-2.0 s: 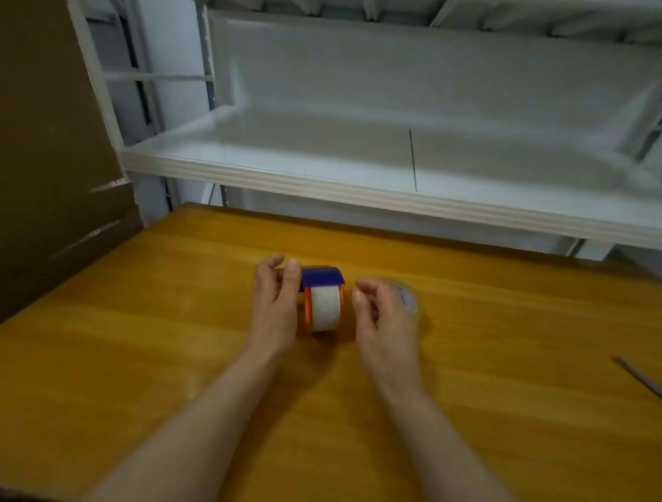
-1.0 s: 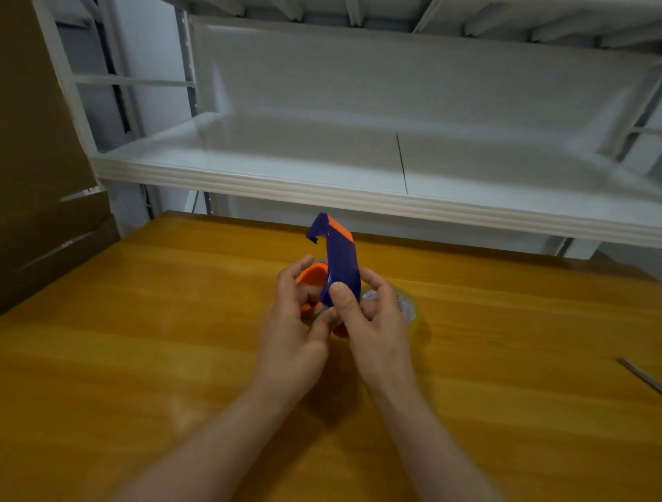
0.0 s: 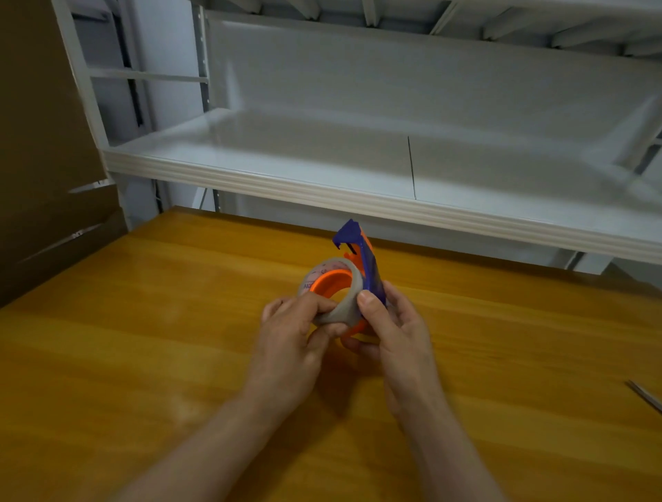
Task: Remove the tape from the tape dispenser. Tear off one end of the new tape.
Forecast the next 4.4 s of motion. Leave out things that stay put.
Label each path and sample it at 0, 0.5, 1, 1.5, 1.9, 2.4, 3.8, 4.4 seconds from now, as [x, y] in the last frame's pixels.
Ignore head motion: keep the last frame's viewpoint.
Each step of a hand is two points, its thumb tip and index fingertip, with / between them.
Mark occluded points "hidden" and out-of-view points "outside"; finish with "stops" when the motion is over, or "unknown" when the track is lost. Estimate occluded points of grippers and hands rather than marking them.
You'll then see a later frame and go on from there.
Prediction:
blue and orange tape dispenser: [360, 274] [370, 272] [360, 277] [339, 282] [343, 278] [335, 277] [329, 298] [324, 308]
thin grey-white tape roll: [331, 292] [267, 255] [258, 287] [252, 287] stops
yellowish clear tape roll: [399, 327] [399, 327] [399, 327] [399, 327] [399, 327] [399, 327] [391, 324] [418, 300]
left hand: [345, 326]/[340, 308] [281, 279]/[273, 275] [255, 312]/[264, 282] [358, 335]/[315, 263] [324, 314]/[285, 254] [338, 299]/[339, 278] [322, 297]/[316, 292] [317, 311]/[278, 282]
right hand: [360, 298]/[373, 275] [378, 289]/[401, 266] [367, 297]/[383, 274] [352, 302]/[369, 279] [372, 310]/[371, 286] [339, 308]/[348, 285] [392, 341]/[388, 323] [421, 320]/[420, 303]

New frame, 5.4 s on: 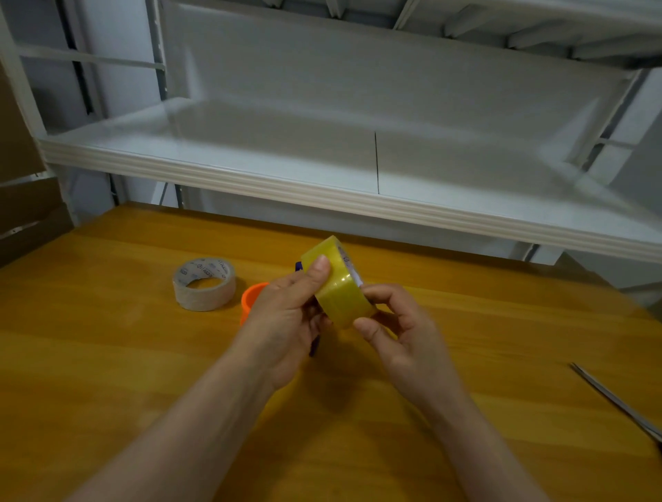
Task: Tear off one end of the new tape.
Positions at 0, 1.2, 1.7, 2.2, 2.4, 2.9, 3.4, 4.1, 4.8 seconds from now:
yellowish clear tape roll: [338, 282] [351, 287] [357, 291] [349, 297] [353, 303] [351, 308] [364, 310] [358, 311] [355, 299]
left hand: [325, 260]/[346, 276] [358, 304]/[363, 291] [367, 313]/[371, 289] [347, 304]/[357, 292] [352, 315]/[362, 297] [341, 301]/[349, 298] [351, 322]/[375, 302] [364, 308]/[368, 295] [362, 307]/[359, 291]
right hand: [354, 319]/[355, 298] [367, 306]/[363, 300] [373, 303]/[365, 306] [365, 309]/[353, 298] [364, 301]/[358, 301] [360, 302]/[356, 302] [375, 301]/[365, 303] [362, 300]/[355, 302] [364, 301]/[349, 280]

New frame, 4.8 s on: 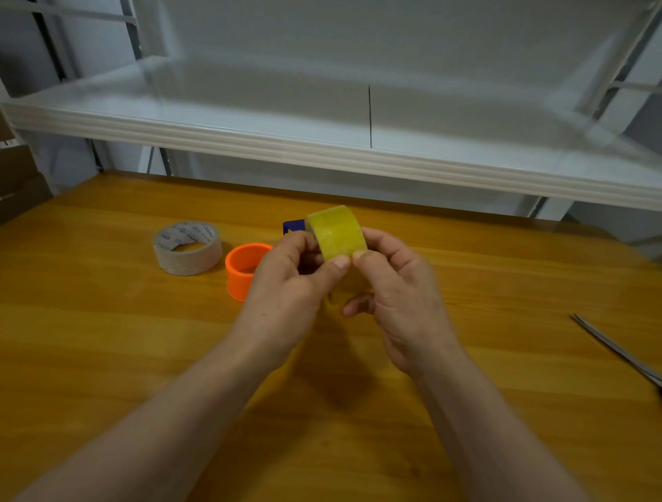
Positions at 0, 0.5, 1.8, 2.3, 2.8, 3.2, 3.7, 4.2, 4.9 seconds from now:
left hand: [348, 259]/[346, 243] [353, 256]/[350, 238] [325, 230]/[337, 240] [328, 235]/[331, 245] [339, 252]/[340, 254] [324, 219]/[337, 246] [308, 222]/[329, 244] [336, 251]/[340, 246] [342, 272]/[343, 249]
right hand: [351, 253]/[335, 231] [355, 252]/[341, 219] [342, 256]/[332, 226] [349, 247]/[335, 228] [351, 245]/[338, 237] [345, 249]/[331, 242] [337, 258]/[326, 242] [344, 252]/[332, 238] [354, 253]/[335, 238]

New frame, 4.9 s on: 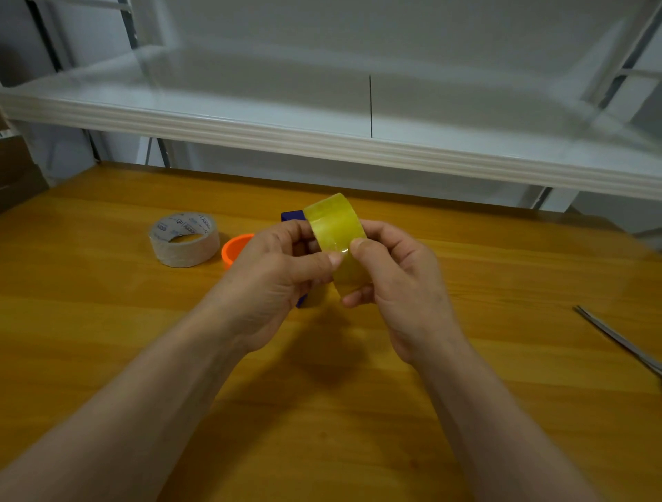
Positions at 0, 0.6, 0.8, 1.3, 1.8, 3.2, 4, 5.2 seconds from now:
yellowish clear tape roll: [338, 242] [339, 246] [342, 248] [344, 250] [336, 247] [333, 251] [329, 241] [355, 234]
left hand: [340, 262]/[342, 238] [334, 260]/[340, 235] [341, 267]/[347, 242] [346, 275]/[352, 247] [326, 236]/[338, 238] [312, 245]/[338, 240] [318, 245]/[348, 223] [330, 232]/[324, 207]
right hand: [353, 242]/[333, 227] [350, 240]/[338, 233] [351, 245]/[343, 248] [355, 230]/[348, 252] [344, 239]/[334, 246] [343, 247]/[329, 240] [340, 244]/[332, 233] [363, 227]/[359, 220]

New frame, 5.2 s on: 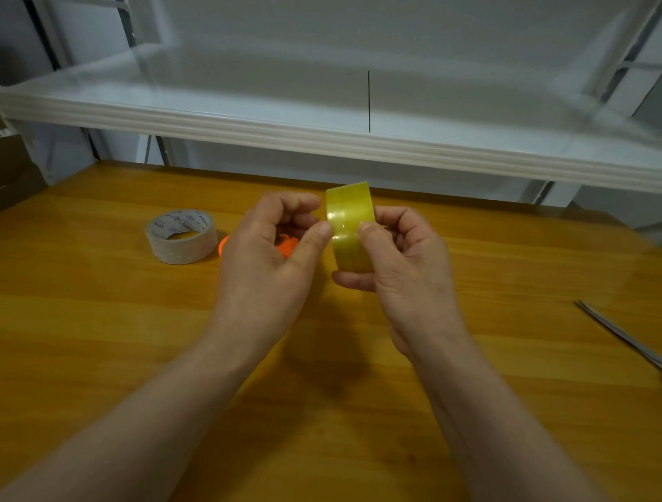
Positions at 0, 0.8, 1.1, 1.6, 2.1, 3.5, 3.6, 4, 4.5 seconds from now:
yellowish clear tape roll: [351, 228] [341, 226] [354, 225] [348, 235] [343, 227] [338, 226] [336, 228] [345, 229] [332, 246]
left hand: [326, 226]/[319, 202] [308, 228]/[308, 232] [315, 220]/[315, 223] [354, 270]/[340, 207] [345, 252]/[321, 201] [305, 238]/[307, 230] [306, 239]/[308, 231] [331, 236]/[319, 227] [312, 234]/[311, 211]
right hand: [358, 221]/[355, 214] [343, 233]/[343, 221] [362, 225]/[359, 216] [341, 241]/[337, 228] [345, 247]/[333, 222] [339, 243]/[338, 209] [341, 243]/[341, 209] [345, 243]/[349, 210] [330, 246]/[344, 198]

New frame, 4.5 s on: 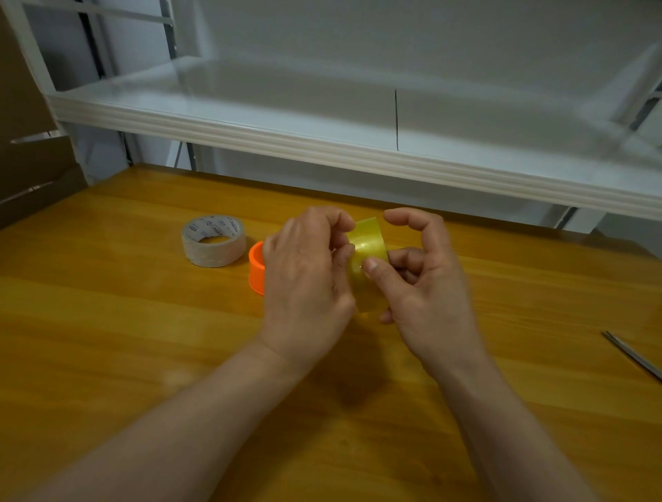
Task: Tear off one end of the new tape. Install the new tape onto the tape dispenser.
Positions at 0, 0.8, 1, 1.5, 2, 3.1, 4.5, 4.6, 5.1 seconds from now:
blue and orange tape dispenser: [258, 267] [258, 267] [258, 267] [258, 267] [258, 267] [314, 257] [343, 216] [342, 217] [322, 229]
yellowish clear tape roll: [367, 261] [386, 276] [400, 306] [393, 284] [362, 262] [256, 226] [302, 244] [303, 244] hidden
left hand: [347, 248]/[350, 226] [369, 248]/[389, 265] [389, 258]/[400, 280] [397, 279]/[382, 247] [361, 233]/[356, 233] [252, 188]/[246, 184] [292, 200]/[295, 199] [292, 200]/[294, 200] [288, 213]/[293, 215]
right hand: [364, 260]/[382, 215] [381, 285]/[386, 244] [402, 294]/[397, 259] [395, 265]/[404, 261] [403, 244]/[402, 199] [326, 244]/[343, 237] [323, 260]/[374, 193] [321, 262]/[373, 190] [300, 284]/[351, 198]

